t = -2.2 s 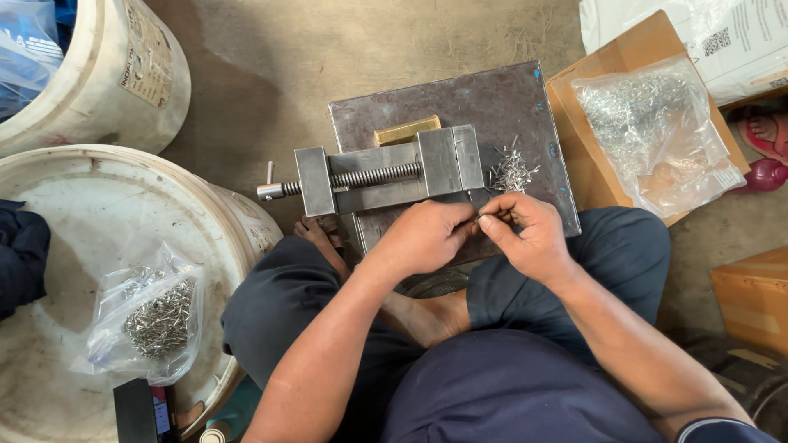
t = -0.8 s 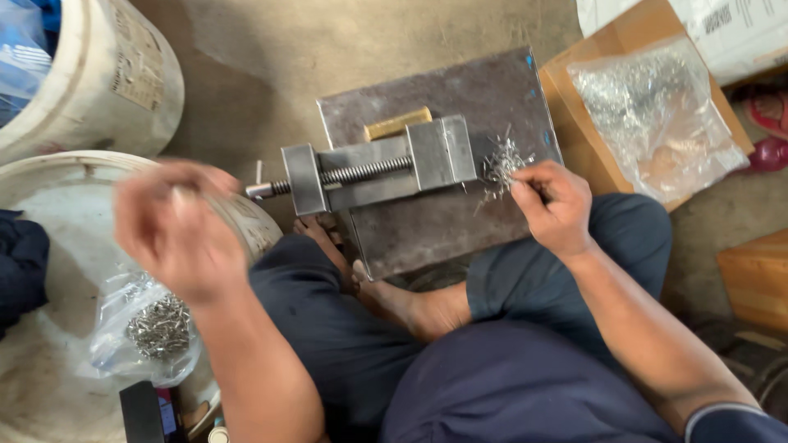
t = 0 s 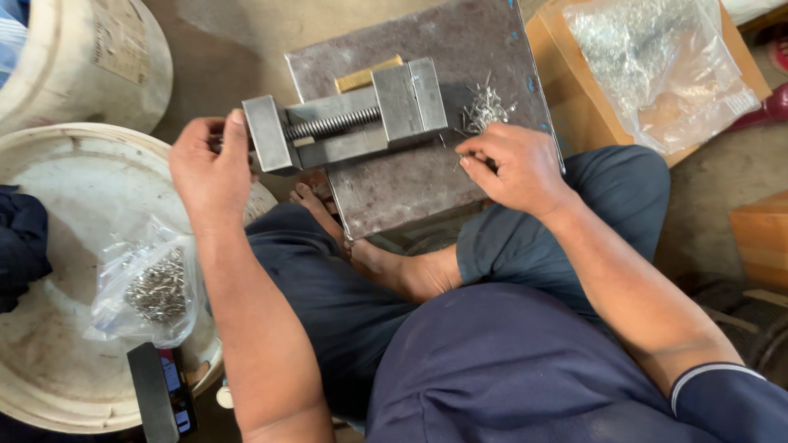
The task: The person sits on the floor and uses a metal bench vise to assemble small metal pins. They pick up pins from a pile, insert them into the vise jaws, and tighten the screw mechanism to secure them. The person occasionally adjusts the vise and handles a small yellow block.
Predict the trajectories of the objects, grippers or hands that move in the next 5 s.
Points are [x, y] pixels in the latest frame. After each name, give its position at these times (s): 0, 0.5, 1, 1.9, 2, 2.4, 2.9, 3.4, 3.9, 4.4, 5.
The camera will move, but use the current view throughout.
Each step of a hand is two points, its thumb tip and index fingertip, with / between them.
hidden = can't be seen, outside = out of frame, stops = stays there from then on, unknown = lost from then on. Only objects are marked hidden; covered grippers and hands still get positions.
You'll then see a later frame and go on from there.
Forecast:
steel bench vise with screw handle: [342, 121] [344, 120] [343, 119] [348, 120] [348, 119] [350, 122] [349, 121] [349, 124] [356, 128] stops
small metal pin: [459, 155] [471, 157] [480, 151] [479, 156] [479, 155] [478, 156] [478, 156] [477, 158] [466, 161] [458, 167] [419, 92]
left hand: [238, 113]/[241, 128] [211, 106]/[209, 122] [200, 109]/[179, 99] [211, 118]/[182, 108] [211, 120]/[183, 111] [207, 106]/[237, 126] [208, 108]/[238, 134] [209, 103]/[239, 126] [465, 171]/[478, 174] [456, 181]/[447, 177] [461, 180]/[450, 170]
right hand: [467, 162]/[466, 152] [474, 155]/[480, 153] [486, 147]/[491, 145] [484, 150]/[490, 148] [484, 150]/[490, 148] [482, 151]/[489, 148] [483, 152]/[489, 149] [483, 153]/[489, 150] [469, 154]/[477, 151] [470, 166]/[469, 161] [428, 86]/[427, 78]

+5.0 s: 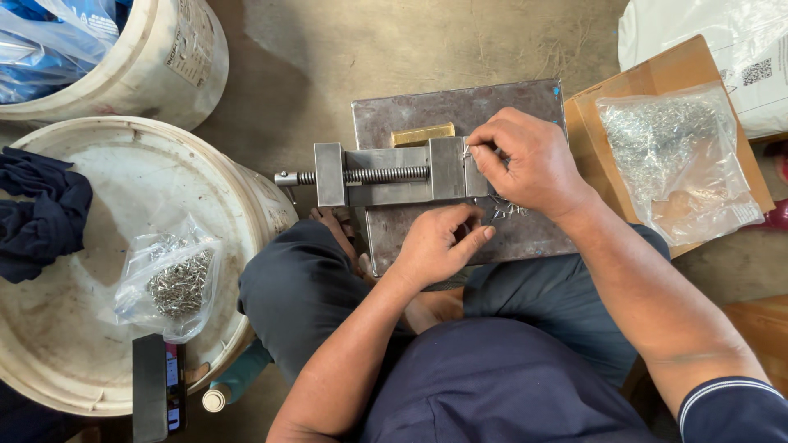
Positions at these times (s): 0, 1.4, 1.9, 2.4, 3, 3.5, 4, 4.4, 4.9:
small metal pin: hidden [475, 198] [489, 175] [469, 146] hidden hidden hidden hidden hidden
left hand: [488, 234]/[478, 222] [477, 214]/[483, 210] [479, 219]/[485, 220] [484, 224]/[484, 224] [463, 203]/[444, 223] [458, 215]/[448, 224] [461, 214]/[457, 212] [443, 223]/[437, 213] [479, 212]/[475, 209]
right hand: [476, 148]/[477, 141] [480, 193]/[483, 188] [496, 180]/[501, 175] [477, 145]/[479, 140] [495, 181]/[499, 173] [494, 202]/[504, 204] [479, 195]/[473, 186] [467, 203]/[469, 188] [483, 197]/[478, 196]

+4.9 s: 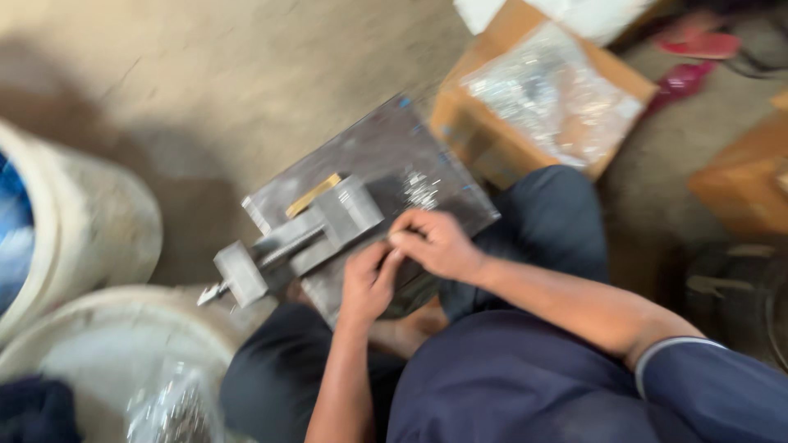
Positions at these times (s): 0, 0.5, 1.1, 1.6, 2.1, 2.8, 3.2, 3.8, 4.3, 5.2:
small metal pin: [389, 240] [381, 235] [347, 214] hidden hidden hidden hidden hidden hidden hidden
small metal pin: hidden hidden hidden [420, 238] [414, 249] [404, 251] [360, 213] [356, 214] hidden hidden
right hand: [397, 238]/[394, 239] [385, 233]/[386, 226] [356, 210]/[351, 204] [428, 241]/[426, 234] [415, 240]/[420, 237] [412, 245]/[413, 241] [368, 210]/[370, 207] [362, 211]/[363, 207] [425, 236]/[423, 231] [418, 247]/[420, 248]

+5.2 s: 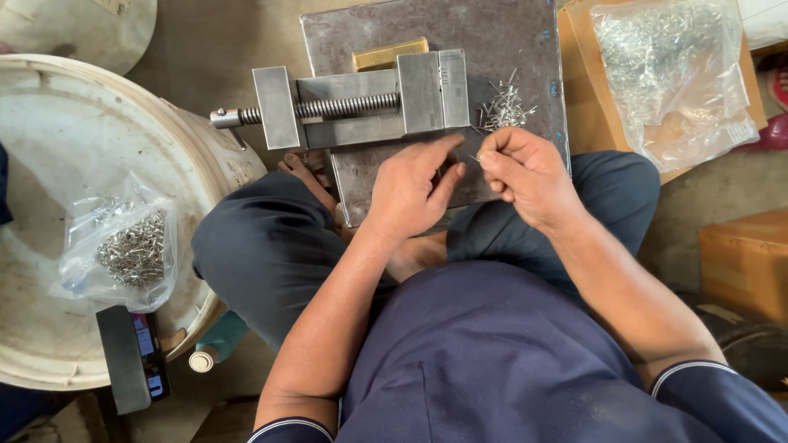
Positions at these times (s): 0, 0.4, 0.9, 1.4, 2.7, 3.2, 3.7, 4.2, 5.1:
small metal pin: [475, 158] [465, 162] [447, 83] [439, 83] hidden hidden hidden hidden hidden
small metal pin: hidden hidden hidden hidden hidden hidden hidden [475, 147] [471, 166]
left hand: [462, 168]/[459, 145] [464, 171]/[450, 175] [467, 173]/[459, 156] [467, 172]/[459, 156] [440, 148]/[432, 150] [444, 152]/[435, 151] [445, 153]/[438, 149] [465, 172]/[454, 160] [463, 182]/[459, 172]
right hand: [483, 156]/[483, 158] [476, 160]/[476, 154] [460, 82]/[462, 77] [454, 83]/[453, 72] [470, 151]/[468, 140] [461, 143]/[471, 139] [472, 152]/[477, 143] [477, 151]/[481, 145] [481, 169]/[485, 160]

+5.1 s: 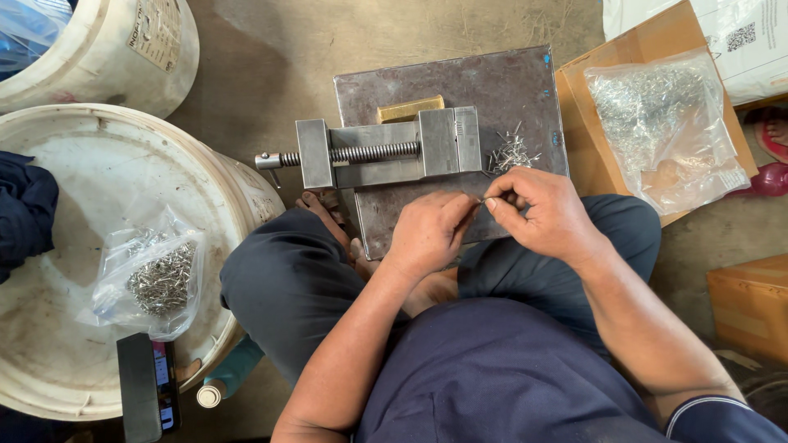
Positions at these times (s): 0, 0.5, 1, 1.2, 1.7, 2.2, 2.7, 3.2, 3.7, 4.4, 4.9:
small metal pin: [481, 201] [474, 150] [462, 138] [461, 137] [462, 133] [459, 129] [460, 128] [462, 127] [461, 123] hidden hidden
left hand: [475, 215]/[471, 206] [478, 204]/[468, 190] [478, 205]/[468, 192] [478, 204]/[468, 191] [478, 208]/[469, 193] [289, 169]/[267, 168] [268, 150]/[279, 146] [285, 153]/[272, 148] [286, 153]/[273, 148] [261, 143]/[256, 139] [271, 136]/[255, 123]
right hand: [491, 203]/[494, 196] [483, 152]/[488, 146] [470, 137]/[474, 131] [468, 138]/[473, 132] [467, 134]/[473, 129] [466, 131]/[470, 127] [466, 129]/[471, 125] [468, 127]/[471, 123] [466, 123]/[471, 119] [498, 138]/[494, 124] [485, 212]/[490, 178]

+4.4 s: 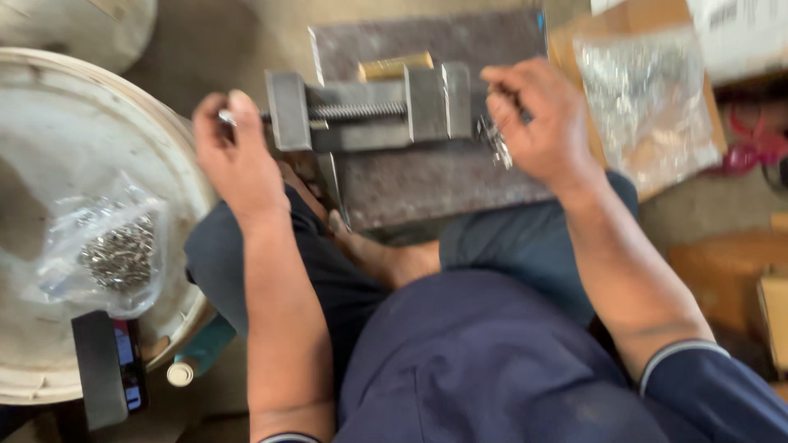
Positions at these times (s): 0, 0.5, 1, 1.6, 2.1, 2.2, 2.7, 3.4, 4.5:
small metal pin: hidden hidden hidden hidden [481, 156] [478, 157] [469, 175] [458, 89] hidden
left hand: [234, 96]/[228, 92] [246, 88]/[226, 72] [247, 88]/[224, 66] [281, 157]/[210, 152] [479, 177]/[471, 163] [483, 174]/[480, 165] [468, 185]/[461, 183] [465, 178]/[468, 169] [461, 174]/[459, 171]
right hand: [496, 101]/[493, 85] [476, 181]/[484, 145] [450, 188]/[464, 141] [485, 144]/[489, 136] [486, 146]/[486, 142] [485, 155]/[484, 152] [482, 175]/[481, 165] [468, 83]/[474, 78] [502, 164]/[503, 155]

